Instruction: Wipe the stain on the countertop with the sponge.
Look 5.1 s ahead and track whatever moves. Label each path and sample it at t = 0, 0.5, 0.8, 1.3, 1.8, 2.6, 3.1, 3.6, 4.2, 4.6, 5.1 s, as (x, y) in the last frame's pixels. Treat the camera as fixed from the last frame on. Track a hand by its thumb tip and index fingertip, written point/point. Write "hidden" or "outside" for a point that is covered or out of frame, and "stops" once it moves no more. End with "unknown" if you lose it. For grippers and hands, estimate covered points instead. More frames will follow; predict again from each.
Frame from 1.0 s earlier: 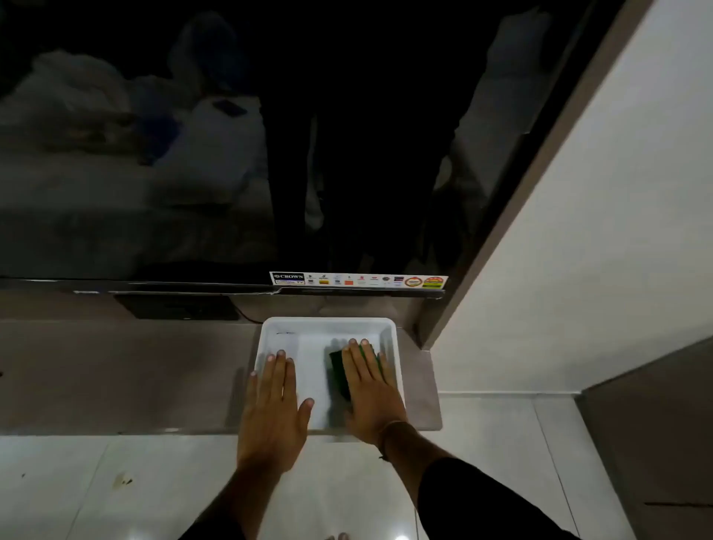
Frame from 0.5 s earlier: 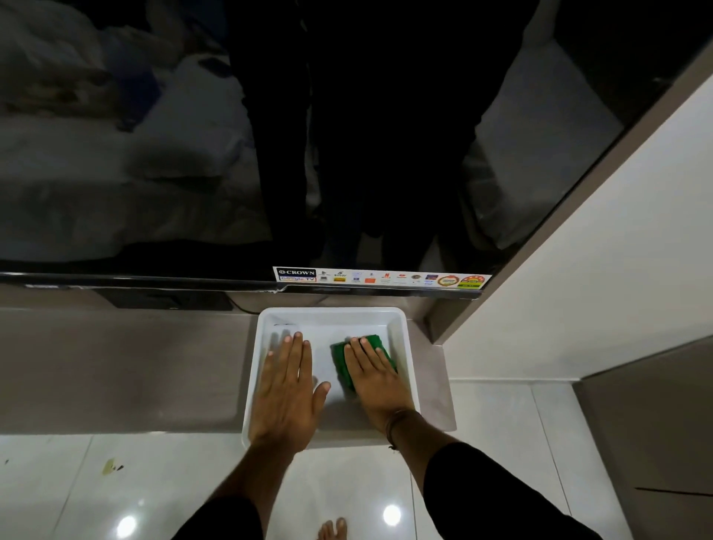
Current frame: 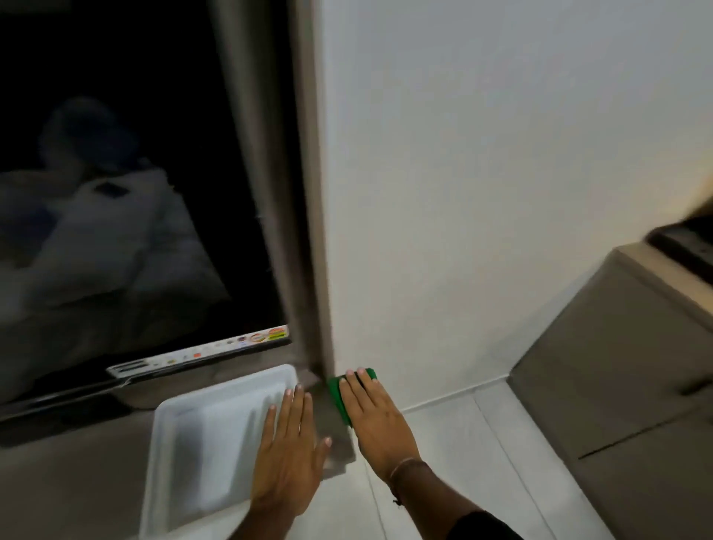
green sponge: (353, 394) outside outside outside outside outside outside outside outside outside outside
left hand: (329, 430)/(306, 394) (690, 446)/(625, 415) outside outside outside outside outside stops
right hand: (364, 440)/(344, 393) outside outside outside outside outside outside outside outside outside outside

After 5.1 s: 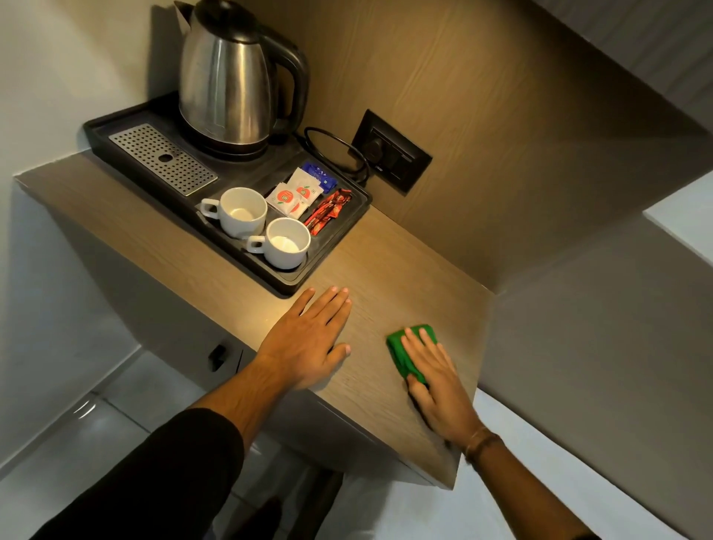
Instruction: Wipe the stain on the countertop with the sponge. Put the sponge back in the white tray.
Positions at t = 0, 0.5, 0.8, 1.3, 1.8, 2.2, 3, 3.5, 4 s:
green sponge: (413, 351) (439, 342) (410, 303) (416, 337) (424, 335) (351, 387) hidden hidden hidden
left hand: (350, 342)/(348, 297) (350, 342)/(349, 298) (349, 342)/(347, 299) (349, 344)/(348, 299) (345, 346)/(344, 296) (226, 432)/(211, 359) unknown
right hand: (414, 361)/(410, 324) (434, 358)/(435, 322) (398, 326)/(403, 290) (395, 356)/(410, 315) (409, 347)/(425, 309) (335, 412)/(339, 361) unknown

